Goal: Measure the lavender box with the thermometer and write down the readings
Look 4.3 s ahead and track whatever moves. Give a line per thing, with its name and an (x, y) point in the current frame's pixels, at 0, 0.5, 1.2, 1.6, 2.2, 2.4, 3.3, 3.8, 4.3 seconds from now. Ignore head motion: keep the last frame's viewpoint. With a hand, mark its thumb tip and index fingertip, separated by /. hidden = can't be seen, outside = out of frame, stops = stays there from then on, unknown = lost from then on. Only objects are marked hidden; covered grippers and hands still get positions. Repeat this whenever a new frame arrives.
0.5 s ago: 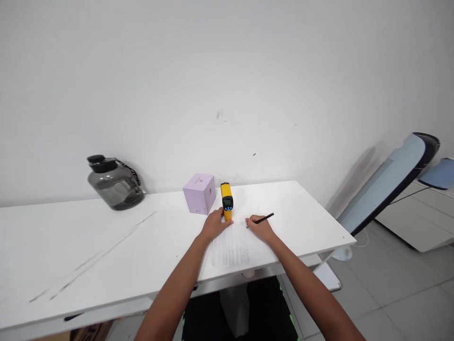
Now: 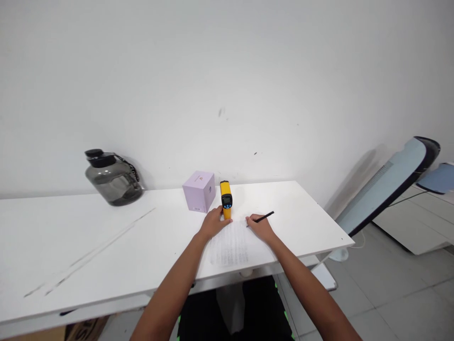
black pen: (261, 219) (261, 217) (261, 217) (265, 214) (262, 220) (249, 219) (245, 210) stops
right hand: (246, 217)/(250, 225) (247, 216)/(250, 225) (246, 217)/(253, 225) (250, 212)/(252, 221) (254, 208)/(252, 212) (253, 212)/(251, 206) (256, 209)/(254, 204) stops

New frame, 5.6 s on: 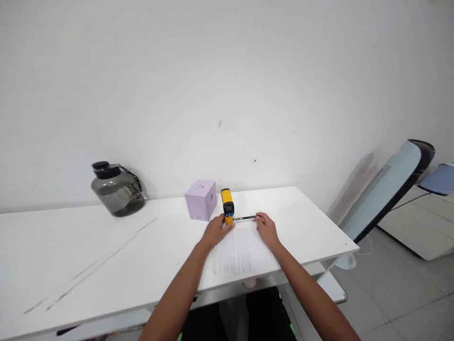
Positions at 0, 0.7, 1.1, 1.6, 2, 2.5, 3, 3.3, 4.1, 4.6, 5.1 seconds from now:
black pen: (245, 218) (246, 218) (246, 217) (246, 218) (246, 217) (246, 217) (246, 218) (246, 218) (247, 218) (249, 216) (255, 216)
left hand: (233, 223)/(229, 221) (234, 223)/(228, 221) (233, 223)/(229, 221) (234, 223)/(229, 221) (233, 223)/(229, 221) (234, 223)/(229, 221) (234, 223)/(229, 221) (234, 223)/(229, 222) (234, 223)/(229, 222) (234, 225)/(229, 220) (214, 210)/(207, 208)
right hand: (256, 216)/(255, 215) (257, 217)/(255, 215) (257, 217)/(255, 215) (257, 217)/(255, 215) (257, 217)/(255, 215) (257, 217)/(255, 215) (257, 217)/(255, 214) (257, 217)/(255, 215) (258, 216)/(257, 214) (257, 218)/(257, 213) (234, 229)/(240, 207)

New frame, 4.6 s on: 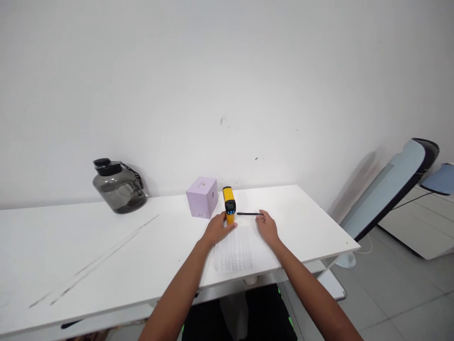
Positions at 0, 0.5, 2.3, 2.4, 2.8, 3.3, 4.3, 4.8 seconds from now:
yellow infrared thermometer: (230, 204) (230, 205) (234, 202) (237, 201) stops
lavender box: (202, 197) (202, 197) (213, 195) (210, 195) (204, 194) stops
left hand: (236, 222)/(230, 218) (215, 208)/(208, 206) (217, 210)/(203, 202) (216, 209)/(200, 202) (212, 207)/(193, 202) stops
right hand: (259, 216)/(258, 211) (236, 227)/(241, 205) (228, 209)/(232, 206) (231, 207)/(235, 202) (233, 206)/(239, 199) stops

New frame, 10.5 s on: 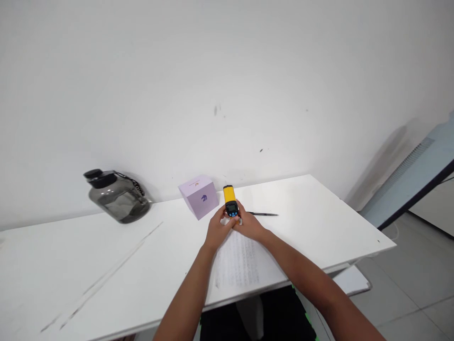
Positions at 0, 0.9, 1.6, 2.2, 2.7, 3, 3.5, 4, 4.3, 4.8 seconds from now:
black pen: (262, 214) (304, 215) (273, 233) (273, 229) stops
right hand: (231, 225)/(234, 199) (284, 207)/(290, 196) (256, 227)/(258, 238) (258, 226)/(261, 239) stops

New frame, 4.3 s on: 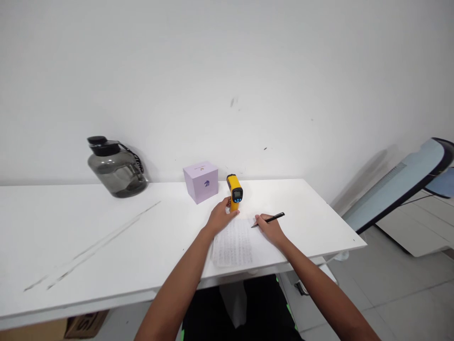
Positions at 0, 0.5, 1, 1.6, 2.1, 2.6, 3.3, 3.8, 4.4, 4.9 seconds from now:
black pen: (269, 220) (269, 220) (271, 220) (257, 216) (252, 208) (252, 207) (252, 206) (253, 207) (251, 207) (262, 208)
right hand: (256, 216)/(256, 227) (256, 216)/(256, 226) (258, 212)/(257, 223) (262, 211)/(261, 203) (263, 211)/(262, 203) (265, 208)/(264, 203) (266, 209)/(263, 204) (268, 207)/(264, 205) (263, 208)/(260, 207) (232, 211)/(234, 194)

